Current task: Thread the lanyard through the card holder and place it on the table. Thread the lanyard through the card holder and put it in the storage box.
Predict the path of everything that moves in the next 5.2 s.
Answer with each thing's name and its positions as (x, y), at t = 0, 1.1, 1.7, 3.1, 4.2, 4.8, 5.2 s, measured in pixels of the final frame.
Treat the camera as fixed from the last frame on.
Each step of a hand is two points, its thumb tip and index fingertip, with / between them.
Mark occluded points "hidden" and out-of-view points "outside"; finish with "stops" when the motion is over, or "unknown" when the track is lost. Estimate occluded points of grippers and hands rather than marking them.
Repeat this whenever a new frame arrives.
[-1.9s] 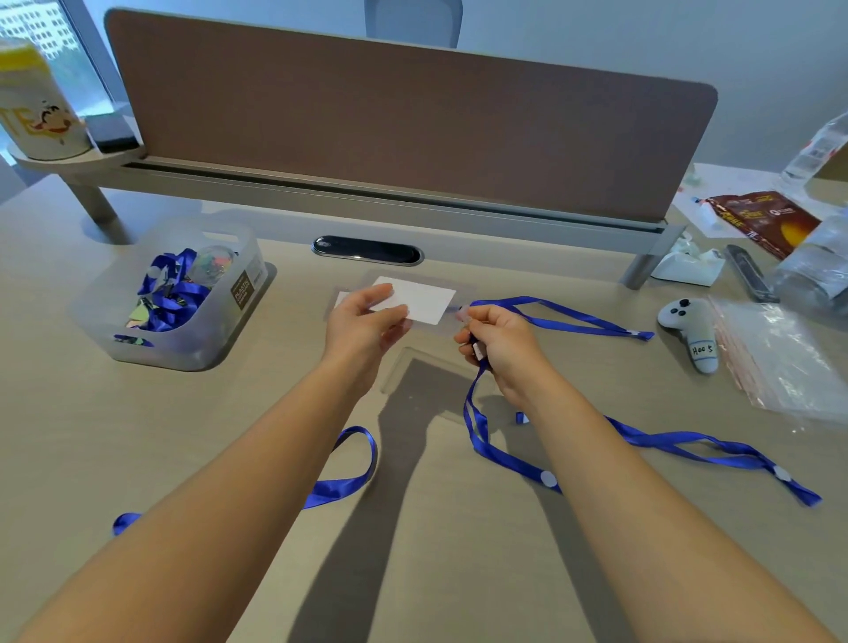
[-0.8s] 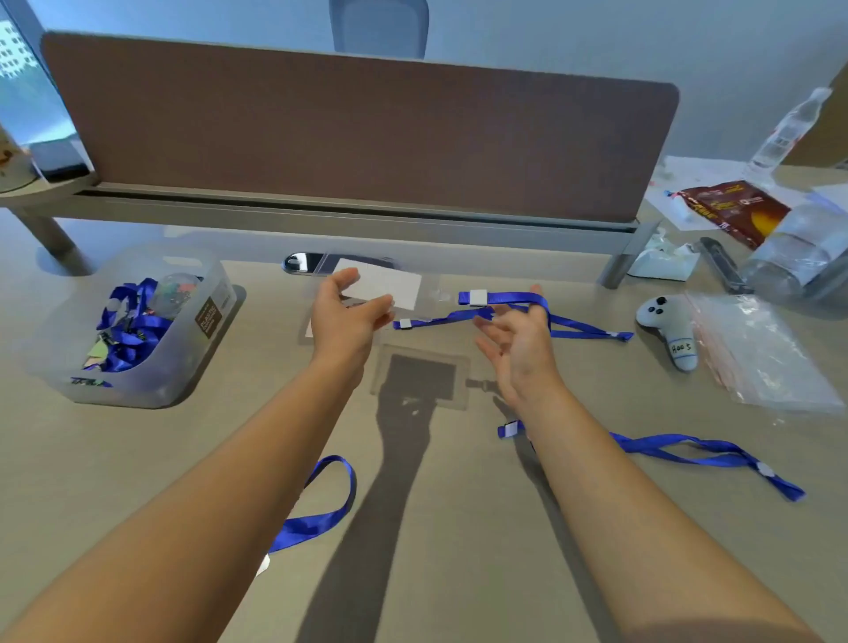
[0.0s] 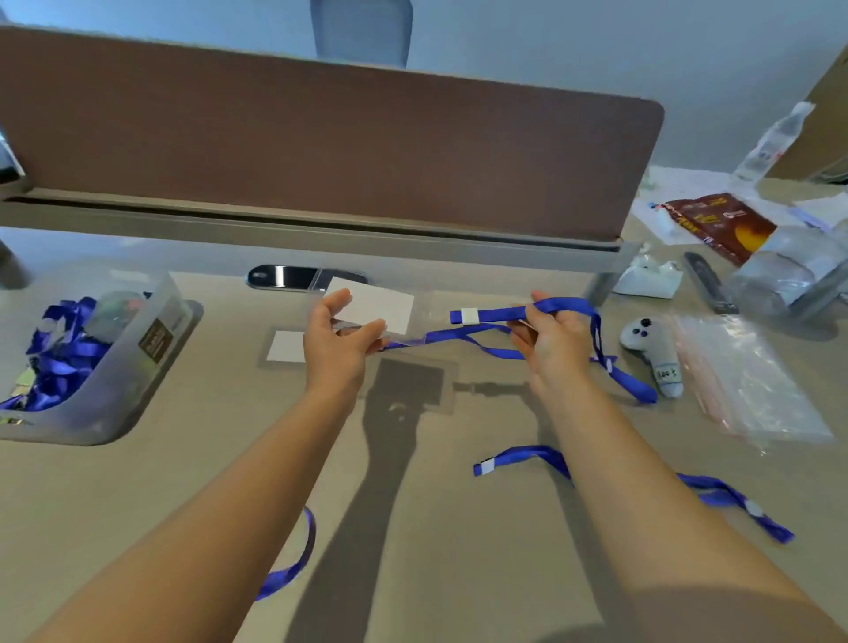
clear card holder with white card: (370, 306) (270, 409) stops
blue lanyard with white clip: (576, 308) (478, 390) stops
clear card holder with white card: (194, 621) (194, 621) (164, 631) (130, 517) (128, 469) (119, 453) (126, 459)
blue lanyard with black buckle: (285, 574) (285, 574) (256, 576) (181, 594) (118, 546) (118, 571) (114, 566)
left hand: (378, 319)/(351, 290) (266, 431)/(239, 396) (205, 599)/(195, 526) (169, 457)/(153, 447) (116, 418)/(130, 388) (112, 410)/(121, 400) (109, 395)/(129, 400)
right hand: (527, 311)/(526, 294) (369, 418)/(363, 411) (275, 508)/(275, 483) (188, 480)/(184, 485) (131, 417)/(120, 435) (118, 417)/(105, 431) (121, 408)/(114, 423)

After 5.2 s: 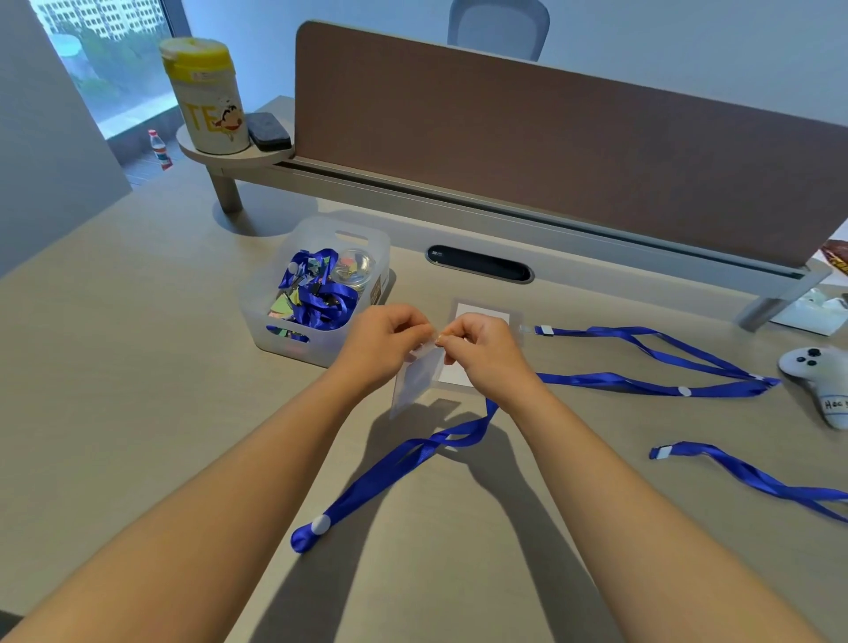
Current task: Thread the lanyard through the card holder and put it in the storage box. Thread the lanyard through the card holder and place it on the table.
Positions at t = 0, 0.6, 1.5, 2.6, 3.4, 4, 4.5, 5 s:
clear card holder with white card: (416, 377) (432, 355) (435, 358) (380, 419) (237, 218) (294, 222) (568, 337) (642, 397)
blue lanyard with black buckle: (408, 455) (413, 458) (436, 458) (417, 435) (304, 271) (316, 295) stops
blue lanyard with black buckle: (753, 477) (753, 477) (753, 477) (753, 477) (753, 477) (753, 477) (753, 477) (842, 491)
left hand: (430, 322)/(433, 329) (431, 345)/(433, 329) (428, 360)/(428, 356) (362, 419)/(362, 408) (212, 202)/(221, 198) (281, 211)/(289, 203) (566, 321)/(567, 314) (636, 375)/(639, 370)
right hand: (438, 333)/(433, 344) (452, 337)/(446, 346) (474, 366)/(468, 381) (451, 440)/(463, 449) (304, 228)/(303, 234) (338, 251)/(351, 226) (627, 360)/(627, 344) (671, 451)/(648, 432)

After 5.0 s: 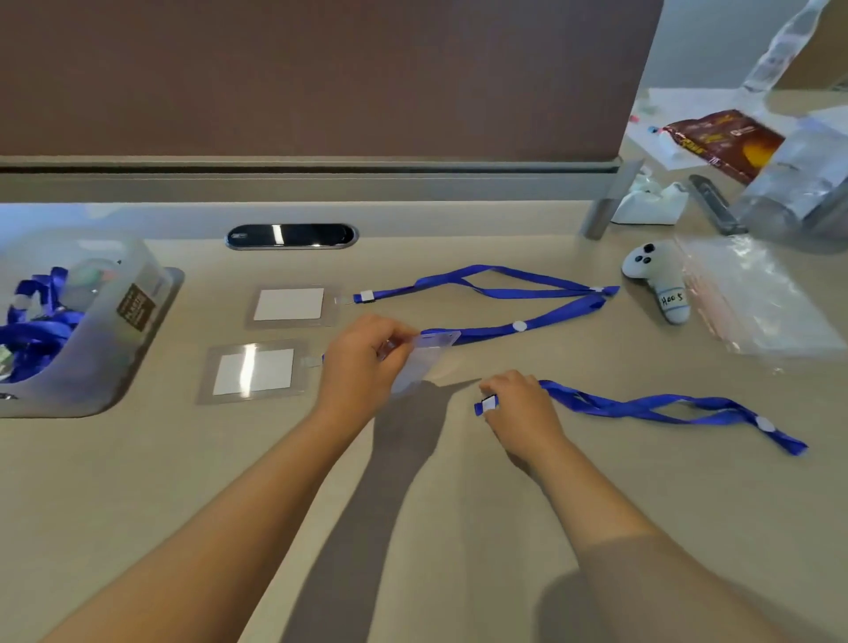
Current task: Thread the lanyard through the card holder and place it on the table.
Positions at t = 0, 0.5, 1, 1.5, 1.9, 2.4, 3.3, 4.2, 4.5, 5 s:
clear card holder with white card: (420, 361) (409, 355) (368, 350) (347, 355) (343, 356) (342, 384) (334, 358) (340, 348) (340, 334) (336, 328)
blue lanyard with black buckle: (640, 407) (647, 433) (473, 455) (422, 492) (400, 507) (396, 501) (394, 470) (367, 469) (346, 472) (337, 460)
left hand: (406, 337)/(414, 329) (393, 325)/(400, 316) (355, 301)/(360, 292) (334, 302)/(335, 293) (329, 301)/(337, 291) (339, 306)/(349, 300) (327, 298)/(341, 291) (325, 295)/(335, 271) (324, 359)/(338, 319) (343, 318)/(349, 291)
right hand: (497, 401)/(479, 384) (477, 357)/(484, 357) (456, 335)/(439, 323) (411, 330)/(435, 347) (403, 331)/(405, 326) (383, 338)/(381, 342) (376, 322)/(370, 323) (355, 316)/(359, 339) (358, 317)/(349, 331) (358, 308)/(341, 330)

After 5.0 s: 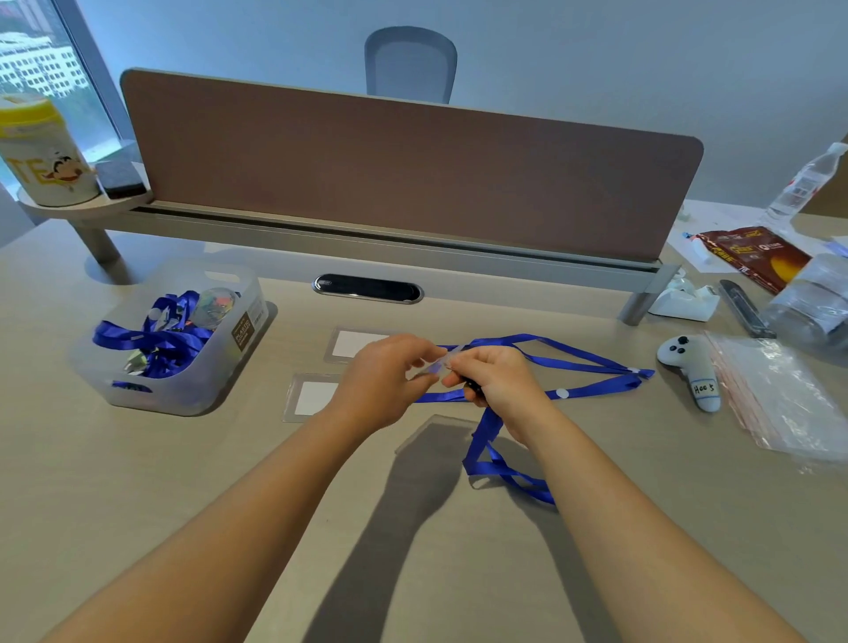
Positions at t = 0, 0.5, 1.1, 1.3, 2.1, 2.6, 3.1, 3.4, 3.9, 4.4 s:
clear card holder with white card: (431, 370) (438, 377) (444, 374) (440, 367) (369, 412) (354, 417) (328, 414) (360, 432) (573, 415) (403, 457)
blue lanyard with black buckle: (484, 455) (482, 454) (487, 446) (485, 446) (465, 454) (523, 488) (501, 463) (468, 395) (746, 373) (579, 431)
left hand: (439, 363)/(443, 343) (438, 359)/(437, 355) (437, 350)/(433, 354) (437, 347)/(440, 361) (379, 361)/(396, 355) (373, 451)/(373, 355) (340, 448)/(355, 368) (371, 462)/(388, 376) (588, 454)/(589, 357) (423, 485)/(419, 404)
right hand: (451, 357)/(439, 372) (446, 365)/(434, 364) (444, 352)/(435, 365) (451, 350)/(436, 359) (414, 375)/(408, 381) (408, 422)/(374, 447) (422, 372)/(424, 369) (475, 378)/(469, 375) (772, 357)/(772, 332) (515, 437)/(540, 411)

